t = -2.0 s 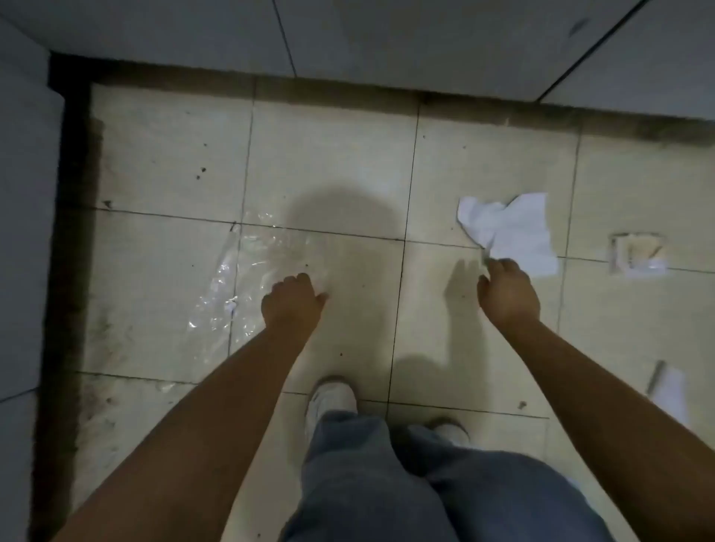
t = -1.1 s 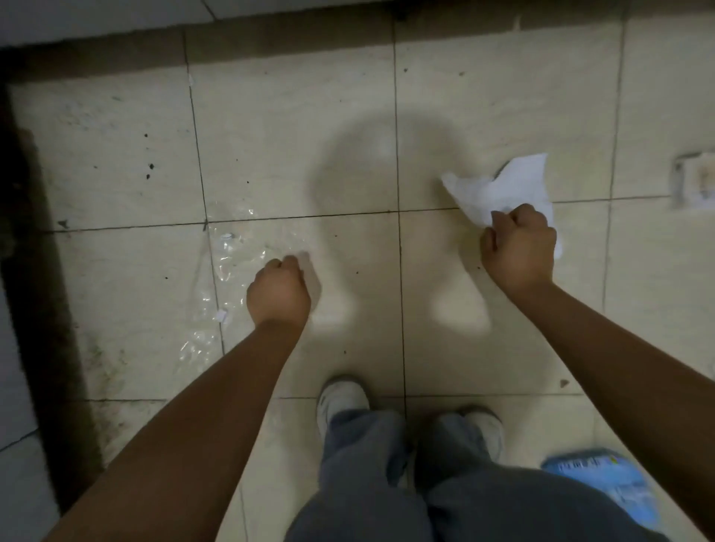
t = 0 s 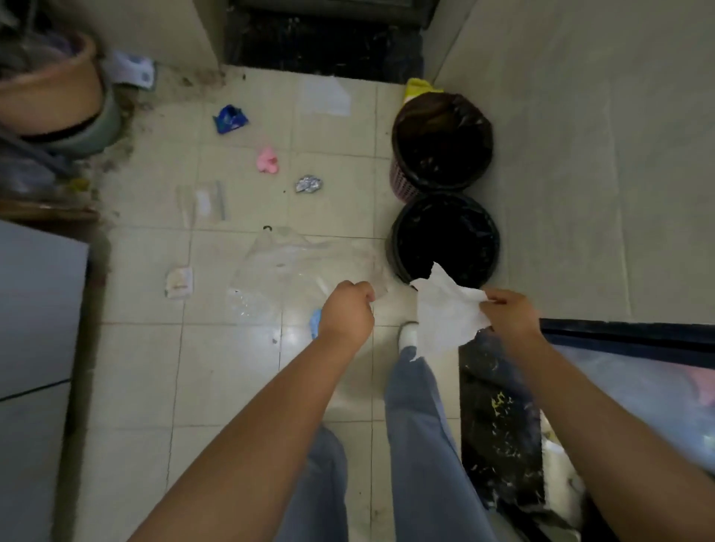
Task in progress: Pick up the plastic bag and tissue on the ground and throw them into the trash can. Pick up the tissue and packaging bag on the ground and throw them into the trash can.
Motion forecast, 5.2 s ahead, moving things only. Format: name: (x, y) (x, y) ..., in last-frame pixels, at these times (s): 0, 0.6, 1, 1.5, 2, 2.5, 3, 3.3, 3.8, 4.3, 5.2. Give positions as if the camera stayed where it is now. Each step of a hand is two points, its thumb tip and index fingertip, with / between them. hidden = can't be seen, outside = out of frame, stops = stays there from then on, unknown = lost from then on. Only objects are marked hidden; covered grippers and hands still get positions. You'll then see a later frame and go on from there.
large clear plastic bag: (296, 274) (476, 188) (438, 231) (425, 224) (441, 227) (424, 274) (429, 254) (441, 243) (441, 243) (441, 243) hidden
crumpled white tissue: (447, 311) (506, 248) (465, 263) (434, 256) (434, 266) (446, 282) (421, 262) (434, 268) stops
left hand: (356, 299)/(367, 293) (493, 194)/(516, 180) (426, 252)/(428, 261) unknown
right hand: (490, 307)/(486, 299) (543, 249)/(533, 245) (488, 255)/(483, 252) (432, 254)/(426, 250) (468, 236)/(466, 232) (425, 273)/(421, 258) (440, 253)/(438, 241) (385, 255)/(384, 247) (288, 304)/(302, 285) (313, 342)/(321, 328) (314, 328)/(315, 326)

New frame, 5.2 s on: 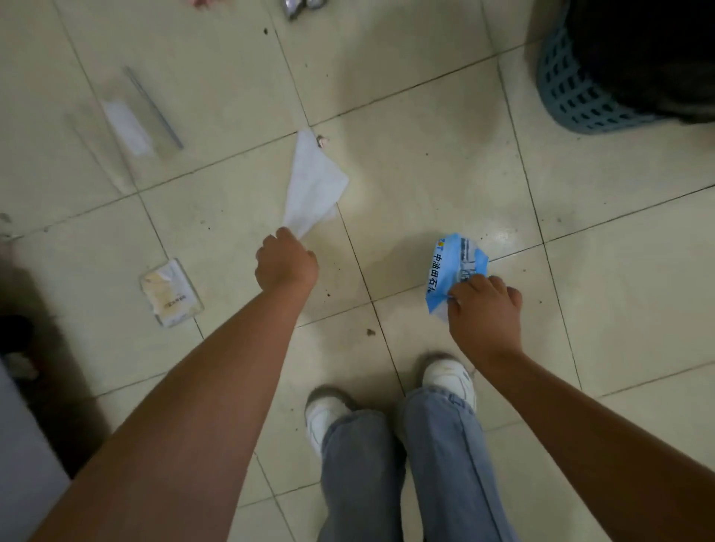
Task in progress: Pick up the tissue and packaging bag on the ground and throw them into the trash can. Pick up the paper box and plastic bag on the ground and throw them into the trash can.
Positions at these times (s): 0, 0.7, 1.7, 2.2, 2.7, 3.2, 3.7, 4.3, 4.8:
triangular white tissue: (312, 186) (335, 251) outside outside outside outside stops
light blue packaging bag: (456, 268) (452, 264) outside outside outside outside stops
small paper box: (170, 293) (170, 293) (170, 293) (170, 293) (170, 293) (170, 293) (170, 293) (169, 282) (155, 277)
left hand: (303, 248)/(283, 239) (316, 243)/(318, 244) outside outside outside unknown
right hand: (458, 299)/(454, 292) (470, 273)/(463, 269) outside (704, 17)/outside outside unknown

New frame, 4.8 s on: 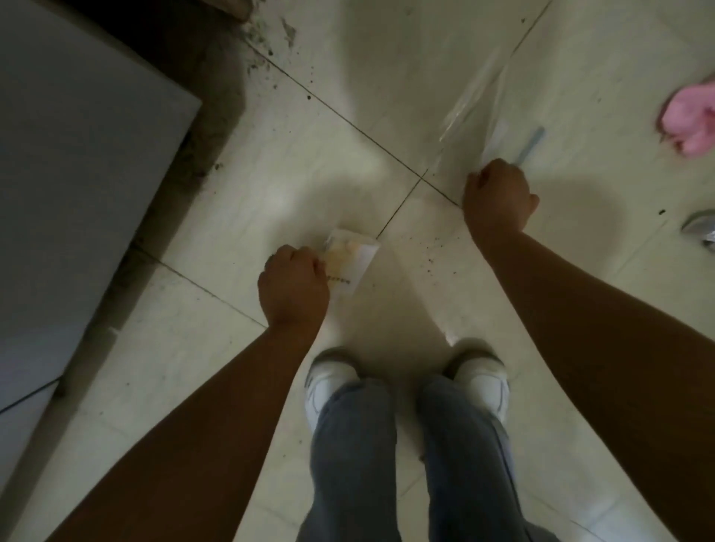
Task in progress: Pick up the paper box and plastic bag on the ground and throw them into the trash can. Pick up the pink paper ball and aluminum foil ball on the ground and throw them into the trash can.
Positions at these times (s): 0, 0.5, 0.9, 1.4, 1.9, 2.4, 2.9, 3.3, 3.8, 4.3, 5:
small paper box: (349, 259) outside hidden outside hidden hidden hidden hidden hidden hidden hidden
clear zip bag: (492, 121) outside hidden outside outside outside stops
pink paper ball: (690, 117) (690, 117) (690, 117) (690, 117) (690, 117) (690, 117) (690, 117) (690, 117) (670, 138) outside outside
aluminum foil ball: (702, 229) (702, 229) (702, 229) (702, 229) (702, 229) (702, 229) (702, 229) (702, 229) (688, 247) outside outside
left hand: (314, 252)/(304, 255) outside unknown
right hand: (484, 167)/(482, 176) outside unknown

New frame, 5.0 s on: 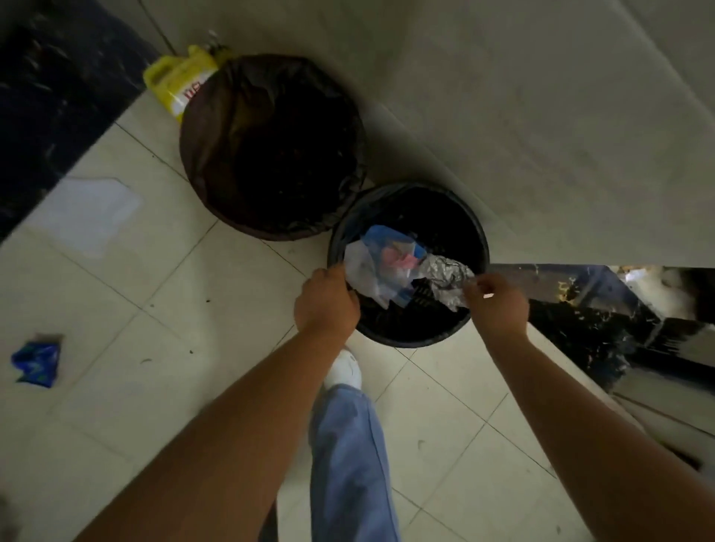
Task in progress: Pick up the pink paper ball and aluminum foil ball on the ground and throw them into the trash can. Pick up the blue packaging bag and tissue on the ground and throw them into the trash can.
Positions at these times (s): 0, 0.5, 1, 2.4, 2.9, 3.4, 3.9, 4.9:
dark blue wrapper: (37, 362) (37, 362) hidden (39, 288) (216, 281) (370, 275) stops
flat white tissue: (85, 212) (85, 212) (85, 212) (83, 250) (266, 273) (442, 279) (416, 280) (416, 280)
left hand: (349, 289)/(337, 266) (139, 288)/(107, 238) outside outside (119, 272)/(150, 237) (372, 275)/(363, 247) (358, 281)/(364, 232) unknown
right hand: (471, 284)/(475, 279) (226, 271)/(258, 218) outside (72, 235)/(78, 238) (288, 302)/(285, 286) (449, 325)/(446, 295) (439, 299)/(452, 253) unknown

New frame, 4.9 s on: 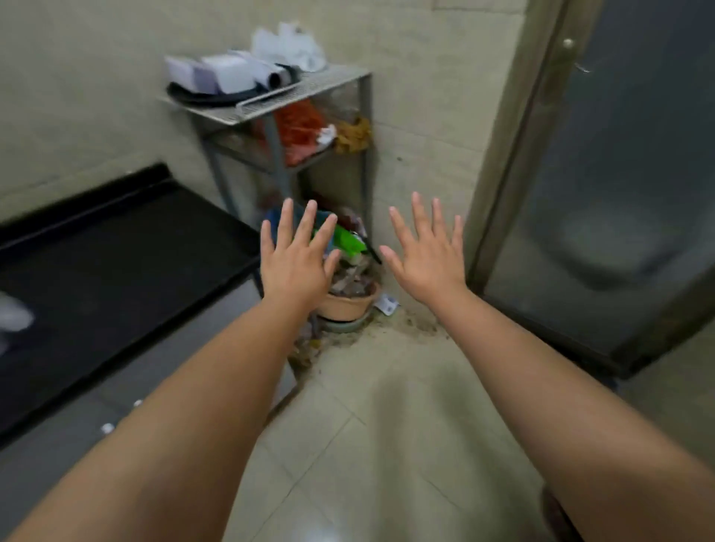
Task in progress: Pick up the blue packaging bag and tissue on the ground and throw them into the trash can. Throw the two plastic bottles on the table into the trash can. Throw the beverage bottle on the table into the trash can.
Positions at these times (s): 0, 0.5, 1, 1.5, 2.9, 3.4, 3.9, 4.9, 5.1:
clear bottle with pink cap: hidden outside outside outside (703, 478) (580, 502) stops
bottle with white label: hidden outside outside (17, 305) outside (629, 541) (608, 518) stops
left hand: (338, 245)/(332, 207) outside outside outside outside (629, 478)/(611, 466) (638, 441)/(641, 429) outside unknown
right hand: (381, 243)/(390, 202) outside outside outside/(25, 292) outside (670, 538)/outside (671, 476)/(679, 488) (108, 366)/(130, 282) outside

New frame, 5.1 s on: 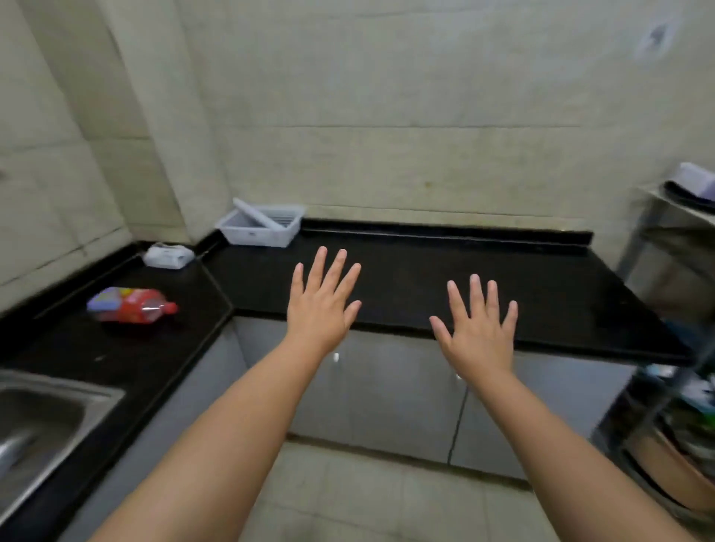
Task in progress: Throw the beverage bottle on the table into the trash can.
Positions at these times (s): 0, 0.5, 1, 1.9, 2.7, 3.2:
red and blue beverage bottle: (132, 305) (132, 305) (132, 305) (218, 244) outside hidden
left hand: (360, 293)/(355, 251) (126, 320)/(109, 309) (62, 307)/(52, 316) (179, 254)/(177, 246) outside unknown
right hand: (432, 313)/(451, 276) (193, 267)/(201, 240) (125, 285)/(133, 264) (206, 253)/(226, 232) outside unknown

